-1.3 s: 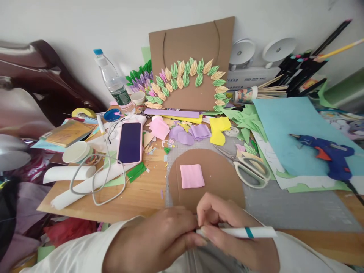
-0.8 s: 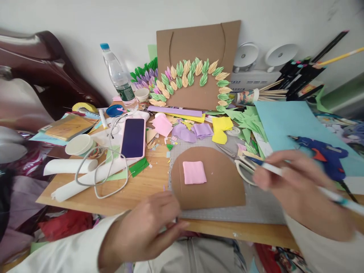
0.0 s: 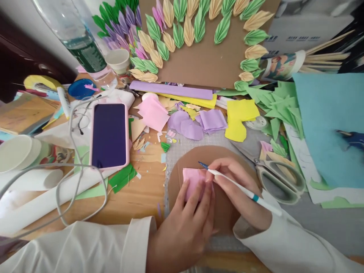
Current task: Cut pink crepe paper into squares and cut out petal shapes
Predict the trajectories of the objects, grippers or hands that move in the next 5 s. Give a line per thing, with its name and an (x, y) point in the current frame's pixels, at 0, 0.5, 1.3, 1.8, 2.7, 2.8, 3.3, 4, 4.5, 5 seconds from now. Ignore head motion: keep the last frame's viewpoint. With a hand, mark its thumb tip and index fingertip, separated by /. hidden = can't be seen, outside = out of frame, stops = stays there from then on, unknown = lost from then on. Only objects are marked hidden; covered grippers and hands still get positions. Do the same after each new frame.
white marker with teal band: (240, 187) (235, 186) (235, 191) (234, 191) (232, 195) (236, 187) (237, 191) (245, 194) (249, 192) (248, 193)
left hand: (217, 226)/(215, 195) (211, 223)/(217, 201) (211, 222)/(217, 202) (211, 223)/(217, 202) (212, 222)/(219, 201) (212, 221)/(216, 202) (213, 223)/(217, 200) stops
right hand: (214, 172)/(211, 171) (204, 169)/(210, 175) (204, 169)/(219, 184) (203, 170)/(217, 185) (201, 176)/(213, 190) (205, 171)/(213, 181) (206, 178)/(204, 179) (211, 178)/(212, 182) (214, 176)/(213, 182) (213, 179)/(215, 185)

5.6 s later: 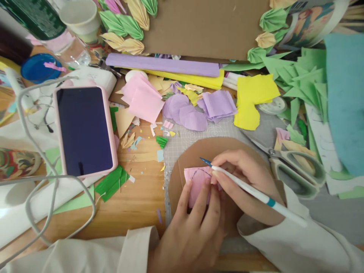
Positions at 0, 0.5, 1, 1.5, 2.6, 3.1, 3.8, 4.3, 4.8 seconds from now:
white marker with teal band: (254, 193) (282, 191) (260, 208) (279, 201) (249, 198) (235, 197) (252, 210) (256, 201) (246, 204)
left hand: (221, 226)/(224, 197) (218, 234)/(222, 204) (224, 240)/(226, 207) (224, 240)/(229, 217) (225, 236)/(230, 216) (230, 240)/(233, 220) (225, 239)/(230, 216) (223, 240)/(229, 218) (222, 237)/(230, 217)
right hand: (215, 171)/(213, 168) (234, 163)/(236, 160) (223, 185)/(207, 176) (239, 167)/(223, 164) (217, 185)/(208, 175) (207, 186)/(198, 177) (216, 193)/(206, 188) (220, 181)/(222, 186) (214, 185)/(213, 191)

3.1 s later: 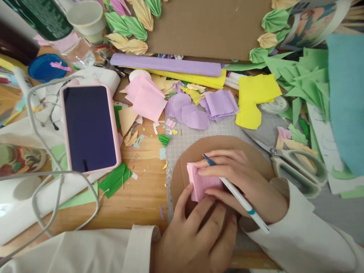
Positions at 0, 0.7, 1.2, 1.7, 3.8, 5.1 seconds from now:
white marker with teal band: (237, 193) (254, 205) (257, 197) (247, 200) (255, 200) (287, 196)
left hand: (232, 236)/(235, 217) (226, 236)/(231, 213) (225, 237)/(231, 215) (224, 234)/(232, 215) (226, 236)/(230, 213) (223, 235)/(227, 212)
right hand: (208, 183)/(200, 175) (218, 190)/(207, 184) (222, 178)/(224, 182) (215, 182)/(214, 188) (217, 191)/(225, 199) (231, 178)/(250, 191)

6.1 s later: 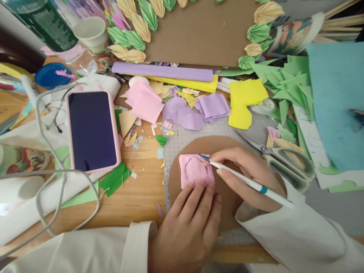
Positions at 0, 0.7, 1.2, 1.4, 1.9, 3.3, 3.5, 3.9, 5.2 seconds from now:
white marker with teal band: (247, 180) (265, 184) (264, 181) (264, 184) (238, 181) (240, 191) (241, 191) (240, 191) (254, 181)
left hand: (223, 229)/(220, 199) (215, 222)/(218, 199) (217, 222)/(219, 198) (220, 225)/(219, 200) (224, 234)/(224, 203) (222, 230)/(222, 204) (221, 229)/(223, 204) (220, 230)/(222, 205) (219, 226)/(223, 202)
right hand: (219, 169)/(211, 161) (219, 167)/(245, 181) (221, 166)/(247, 180) (219, 170)/(246, 183) (214, 171)/(211, 166) (212, 186)/(210, 189) (212, 187)/(212, 190) (212, 187)/(213, 191) (221, 177)/(222, 183)

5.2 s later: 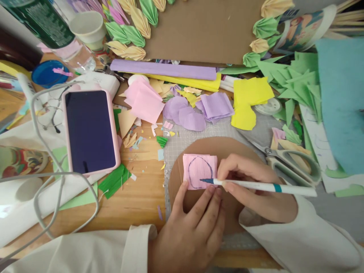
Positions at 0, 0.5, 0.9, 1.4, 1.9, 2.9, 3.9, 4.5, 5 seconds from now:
white marker with teal band: (259, 186) (267, 194) (264, 194) (269, 188) (271, 186) (279, 174) outside hidden (159, 158)
small white marker cap: hidden hidden hidden hidden hidden hidden outside outside (138, 184)
left hand: (220, 230)/(225, 206) (220, 233)/(225, 211) (220, 232)/(225, 209) (220, 233)/(225, 209) (220, 233)/(225, 209) (220, 232)/(226, 206) outside outside (149, 178)/(143, 193)
right hand: (224, 181)/(225, 187) (217, 186)/(235, 191) (217, 181)/(241, 194) (222, 177)/(246, 188) (222, 174)/(249, 185) (234, 157)/(255, 173) (277, 193)/(273, 229) (263, 258)/outside (222, 171)/(212, 153)

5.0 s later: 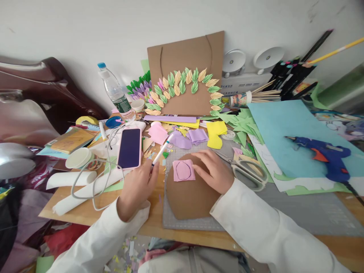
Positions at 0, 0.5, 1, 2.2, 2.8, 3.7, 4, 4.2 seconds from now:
white marker with teal band: (162, 150) (156, 155) stops
left hand: (158, 165)/(154, 175) (178, 170)/(177, 156) (182, 168)/(182, 166) (182, 170)/(184, 169) (186, 169)/(187, 163) (180, 161)/(189, 166) (183, 164)/(192, 165) (186, 164)/(192, 169)
right hand: (195, 164)/(190, 156) (189, 169)/(190, 164) (190, 169)/(189, 169) (190, 171)/(188, 165) (194, 167)/(191, 161) (192, 171)/(188, 168) (192, 167)/(190, 167) (192, 164)/(193, 165)

